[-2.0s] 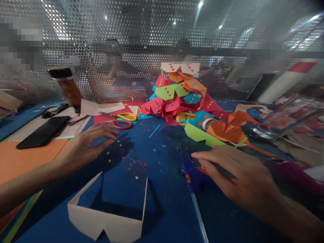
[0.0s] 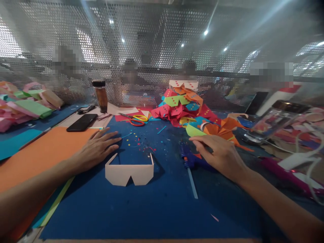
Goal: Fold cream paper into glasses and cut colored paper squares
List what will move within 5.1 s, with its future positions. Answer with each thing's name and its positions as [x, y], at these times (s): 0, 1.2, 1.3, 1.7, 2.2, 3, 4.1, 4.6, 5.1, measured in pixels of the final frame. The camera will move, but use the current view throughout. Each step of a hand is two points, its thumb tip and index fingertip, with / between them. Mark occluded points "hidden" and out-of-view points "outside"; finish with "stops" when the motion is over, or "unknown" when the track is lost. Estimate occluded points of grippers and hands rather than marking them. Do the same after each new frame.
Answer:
left hand: [117, 147]/[122, 139] [117, 147]/[120, 142] [117, 146]/[119, 142] [117, 146]/[119, 140] [114, 144]/[113, 145] [114, 143]/[116, 143] stops
right hand: [197, 142]/[190, 140] [195, 142]/[190, 140] [196, 141]/[190, 139] [169, 139]/[164, 137] [143, 131]/[140, 131] [139, 123]/[140, 119] [138, 127]/[139, 123] unknown

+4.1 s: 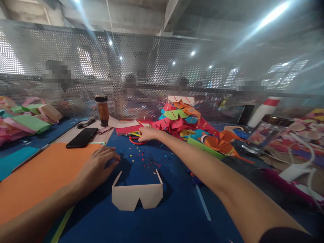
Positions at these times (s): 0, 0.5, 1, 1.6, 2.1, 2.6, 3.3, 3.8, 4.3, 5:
yellow paper sheet: hidden hidden hidden [141, 123] [141, 123] [140, 124] [139, 101] [141, 114] [116, 142] [111, 141]
left hand: [117, 160]/[119, 160] [118, 161]/[120, 162] [119, 162]/[121, 163] [119, 161]/[121, 162] [119, 161]/[121, 162] [119, 161]/[120, 162] [118, 160]/[120, 160] [116, 138]/[110, 118] [118, 135]/[115, 134] [113, 135]/[111, 136]

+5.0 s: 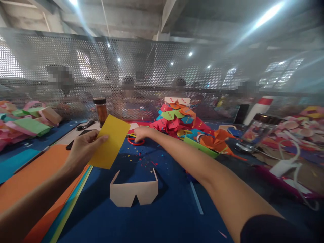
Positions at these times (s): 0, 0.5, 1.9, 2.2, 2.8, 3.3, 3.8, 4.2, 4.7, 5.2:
red and yellow scissors: [134, 138] [148, 130] [189, 145] [184, 153] [183, 165] [180, 169] [178, 171] stops
yellow paper sheet: [109, 142] [109, 143] [139, 177] [126, 168] [121, 165] [121, 169] [122, 170] [122, 171] stops
left hand: [111, 135]/[109, 136] [111, 135]/[109, 137] [154, 155]/[150, 158] [137, 149]/[135, 150] [127, 149]/[126, 148] [129, 151]/[126, 152] [130, 152]/[127, 154] [132, 153]/[128, 154] [132, 154]/[128, 155] [133, 155]/[128, 158]
right hand: [135, 141]/[135, 137] [145, 134]/[148, 134] [180, 154]/[180, 156] [182, 164]/[177, 167] [177, 175]/[191, 179] [174, 178]/[189, 182] [174, 182]/[188, 185] stops

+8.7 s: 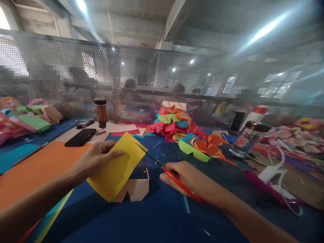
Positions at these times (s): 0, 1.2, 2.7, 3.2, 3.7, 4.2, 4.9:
red and yellow scissors: [166, 170] [163, 175] [162, 176] [161, 176] stops
yellow paper sheet: [117, 167] [116, 174] [118, 175] [118, 175] [119, 176] stops
left hand: [127, 150]/[125, 154] [129, 153]/[128, 154] [130, 156]/[129, 159] [131, 156]/[129, 159] [132, 158]/[130, 161] stops
right hand: [161, 176]/[177, 183] [159, 183]/[172, 186] [157, 182]/[173, 187] stops

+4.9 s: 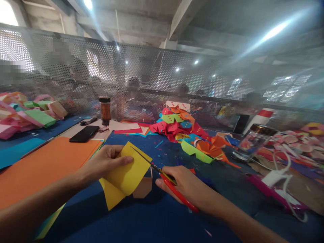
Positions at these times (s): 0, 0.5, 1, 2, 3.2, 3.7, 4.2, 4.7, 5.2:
red and yellow scissors: [162, 175] [162, 175] [161, 174] [161, 176] [167, 167] [173, 152] [172, 153] [168, 156] [168, 157]
yellow paper sheet: [124, 174] [125, 175] [125, 175] [126, 177] [118, 171] [139, 126] [148, 133] stops
left hand: [136, 158]/[135, 160] [138, 160]/[135, 162] [138, 163]/[136, 163] [138, 165]/[138, 165] [129, 147]/[128, 149] [137, 112]/[136, 113] unknown
right hand: [158, 182]/[173, 187] [158, 183]/[171, 187] [158, 182]/[173, 188] [158, 185]/[169, 188] [158, 174]/[173, 178] [165, 157]/[176, 165] [164, 158]/[176, 166] [161, 161]/[172, 168] [160, 163]/[170, 169]

